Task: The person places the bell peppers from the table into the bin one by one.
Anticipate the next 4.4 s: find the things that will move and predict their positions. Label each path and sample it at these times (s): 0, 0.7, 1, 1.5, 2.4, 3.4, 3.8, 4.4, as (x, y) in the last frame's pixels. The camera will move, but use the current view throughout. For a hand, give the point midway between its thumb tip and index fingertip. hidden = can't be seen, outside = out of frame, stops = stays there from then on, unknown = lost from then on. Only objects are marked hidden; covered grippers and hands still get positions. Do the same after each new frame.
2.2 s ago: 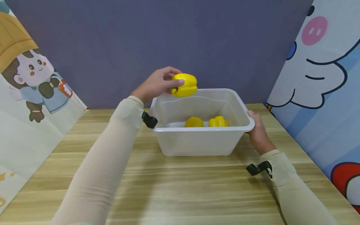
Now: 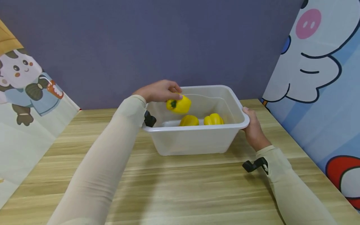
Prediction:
yellow bell pepper: (179, 104) (165, 125) stops
left hand: (183, 95) (184, 96) (183, 92) (180, 88) (171, 92) (162, 98) (154, 100) (142, 103)

